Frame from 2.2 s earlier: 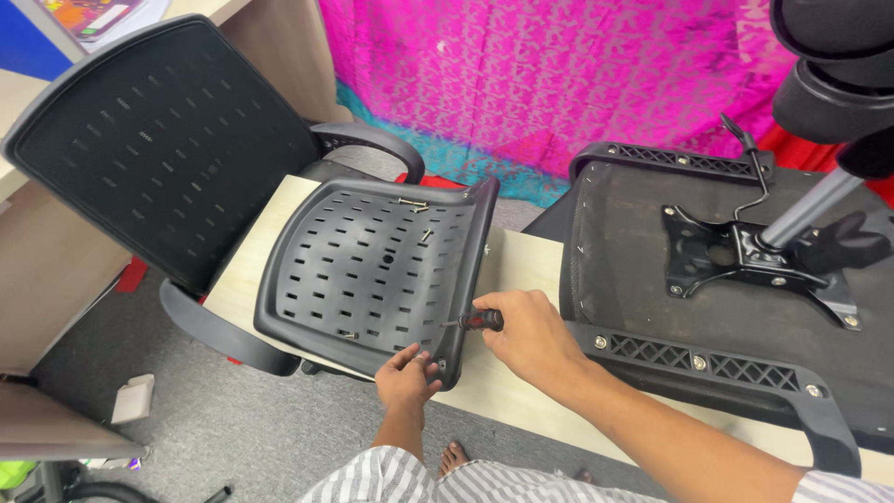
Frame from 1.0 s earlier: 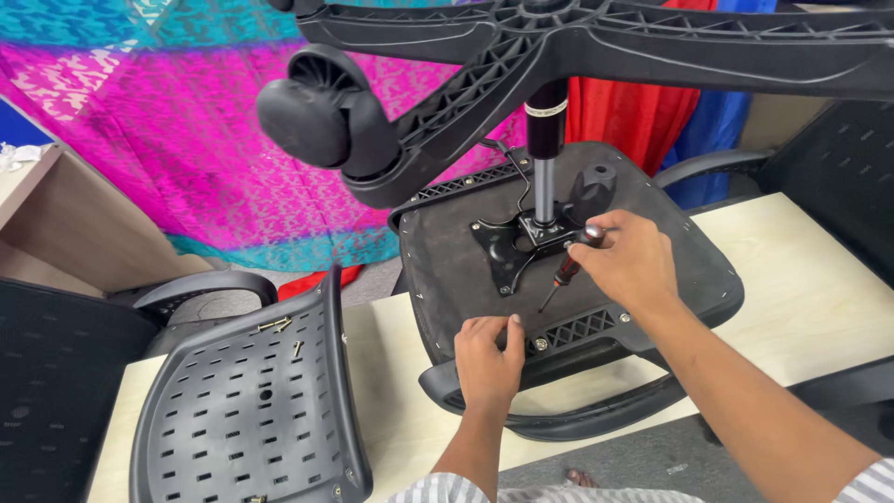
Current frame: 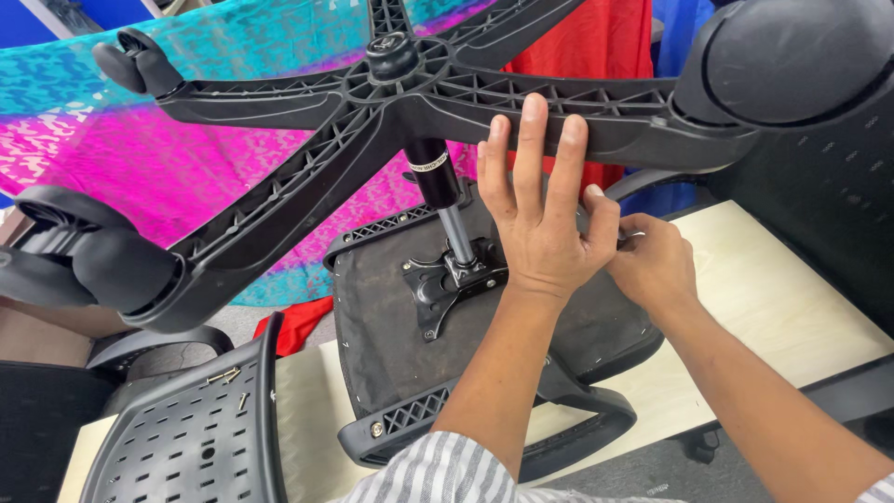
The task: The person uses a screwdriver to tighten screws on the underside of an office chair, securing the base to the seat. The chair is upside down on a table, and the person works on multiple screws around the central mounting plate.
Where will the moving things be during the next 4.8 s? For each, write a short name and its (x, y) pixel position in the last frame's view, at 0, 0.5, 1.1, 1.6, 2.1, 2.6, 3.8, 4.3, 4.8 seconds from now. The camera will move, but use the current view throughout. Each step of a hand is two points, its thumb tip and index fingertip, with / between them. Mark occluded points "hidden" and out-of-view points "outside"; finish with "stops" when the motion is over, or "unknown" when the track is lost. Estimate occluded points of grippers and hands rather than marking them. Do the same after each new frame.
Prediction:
screwdriver with dark red handle: (626, 242) (608, 244) (586, 248) (595, 240) (582, 242) (567, 239) (577, 248) (577, 260) (555, 259)
left hand: (588, 189)/(574, 121) (613, 181)/(646, 108) (519, 335)/(517, 290) (518, 358)/(507, 321) (534, 351)/(520, 320) (531, 355)/(518, 323) (573, 314)/(553, 292) (575, 319)/(555, 298) (572, 316)/(557, 300)
right hand: (597, 248)/(618, 236) (596, 244)/(615, 237) (593, 237)/(609, 216) (600, 230)/(620, 211) (585, 227)/(595, 200) (561, 229)/(575, 211) (579, 232)/(580, 218) (576, 252)/(591, 249) (556, 251)/(560, 246)

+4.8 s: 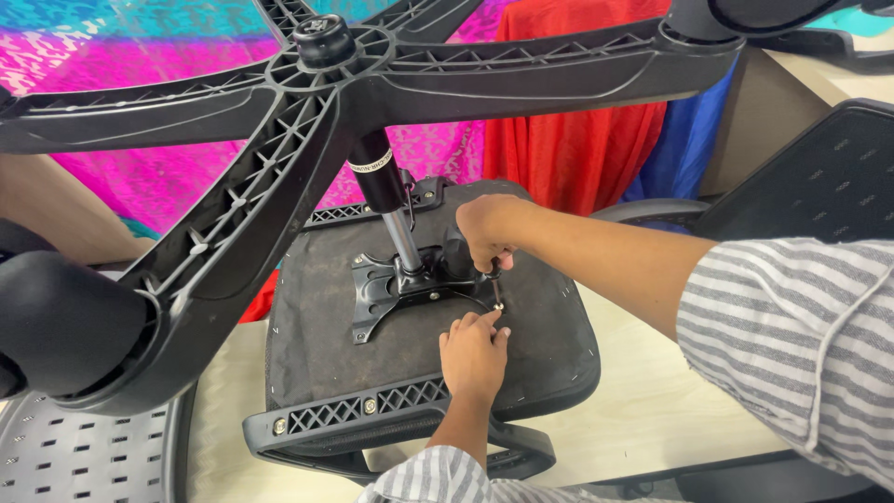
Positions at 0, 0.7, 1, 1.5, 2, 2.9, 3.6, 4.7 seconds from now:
left hand: (507, 331)/(498, 313) (505, 331)/(499, 319) (504, 332)/(498, 319) (507, 334)/(501, 322) (504, 334)/(500, 327) (501, 332)/(498, 335) (507, 330)/(501, 339) (506, 333)/(499, 343)
right hand: (497, 265)/(502, 260) (520, 259)/(506, 255) (525, 256)/(504, 254) (506, 263)/(523, 252) (516, 271)/(529, 256) (503, 268)/(493, 258) (506, 258)/(512, 256) (499, 274)/(511, 257)

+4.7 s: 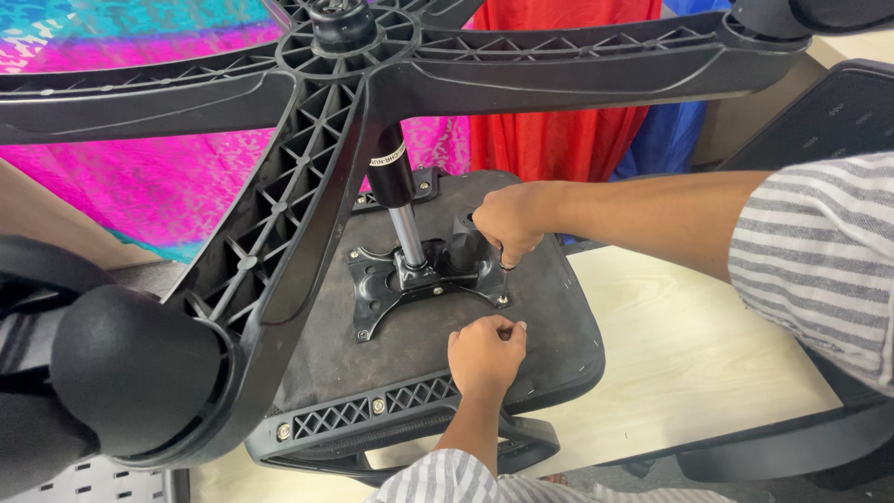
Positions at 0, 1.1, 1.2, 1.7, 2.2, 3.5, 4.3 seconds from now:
screwdriver with dark red handle: (504, 265) (512, 266) (516, 267) (526, 255) (518, 255) (511, 256) (508, 259)
silver mounting screw: (501, 299) (503, 299) (505, 301) (520, 284) (514, 284) stops
left hand: (522, 326)/(514, 336) (520, 320)/(512, 321) (517, 315)/(499, 301) (521, 283)/(513, 278) stops
right hand: (513, 267)/(524, 248) (531, 248)/(516, 251) (535, 247)/(519, 251) (549, 259)/(527, 250) (508, 257)/(528, 254) (527, 254)/(523, 247) (519, 245)/(514, 247)

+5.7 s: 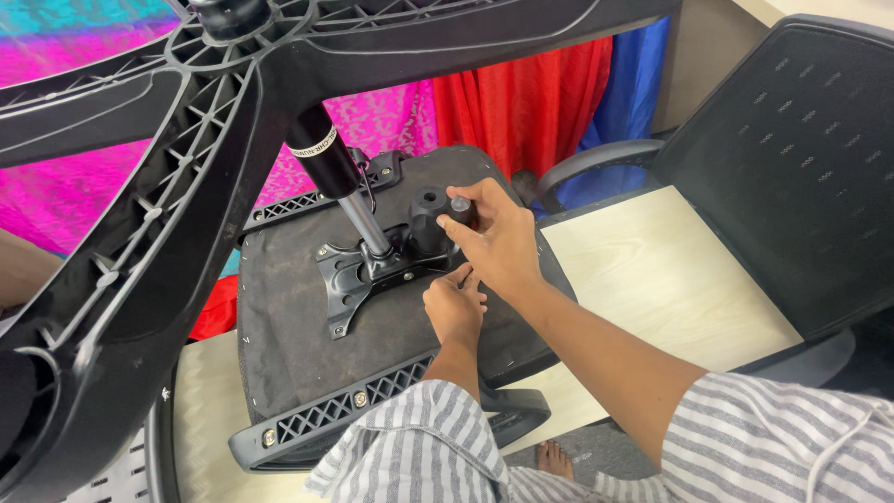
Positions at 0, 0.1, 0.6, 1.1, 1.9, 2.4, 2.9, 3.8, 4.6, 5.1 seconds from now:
screwdriver with dark red handle: (461, 214) (453, 215) (472, 227) (474, 224) (486, 219) (478, 222) (480, 223) (485, 222) (485, 231) (477, 242)
right hand: (445, 221)/(457, 196) (441, 227)/(447, 202) (457, 210)/(461, 186) (466, 208)/(459, 181) (477, 201)/(492, 174) (476, 211)/(484, 157) (465, 189)/(482, 181) (488, 195)/(467, 171) (484, 213)/(493, 201) (486, 225)/(478, 232)

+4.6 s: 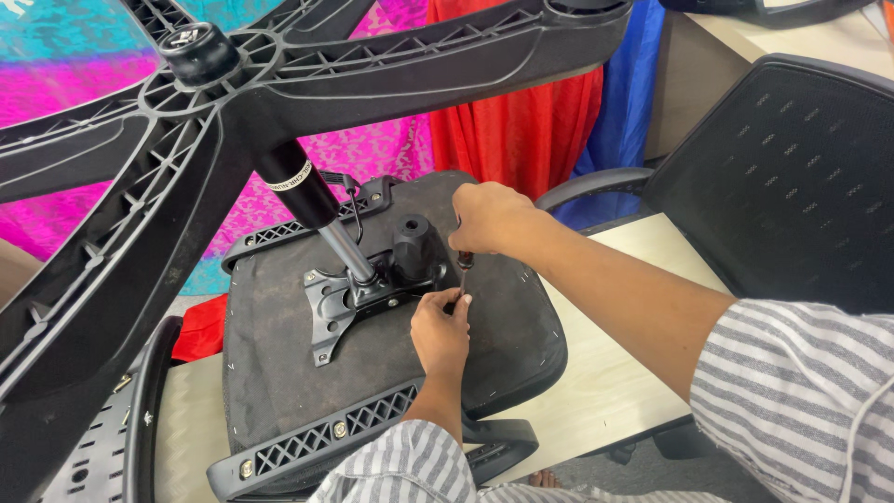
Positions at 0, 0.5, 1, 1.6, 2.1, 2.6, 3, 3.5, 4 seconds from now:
screwdriver with dark red handle: (465, 258) (457, 269) (444, 230) (454, 240) (452, 237) (453, 239) (456, 238) (463, 230) (462, 242)
right hand: (463, 242)/(473, 229) (466, 253)/(458, 259) (433, 236)/(455, 226) (432, 249)/(453, 212) (442, 250)/(462, 200) (434, 244)/(447, 205) (445, 234)/(455, 199) (461, 229)/(464, 199) (445, 243)/(453, 214)

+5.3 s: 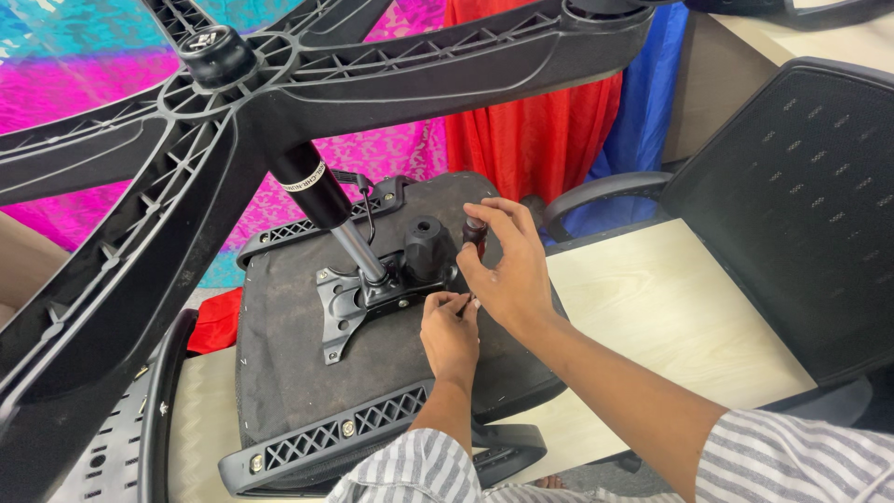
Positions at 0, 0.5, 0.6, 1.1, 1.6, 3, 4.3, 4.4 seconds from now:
screwdriver with dark red handle: (474, 242) (474, 241) (474, 241) (477, 230) (476, 239) (455, 243) (461, 268) (461, 268)
right hand: (470, 248)/(468, 208) (456, 242)/(464, 213) (460, 239)/(466, 210) (475, 235)/(486, 195) (459, 241)/(466, 207) (441, 245)/(449, 223) (455, 244)/(482, 256) (457, 245)/(479, 249)

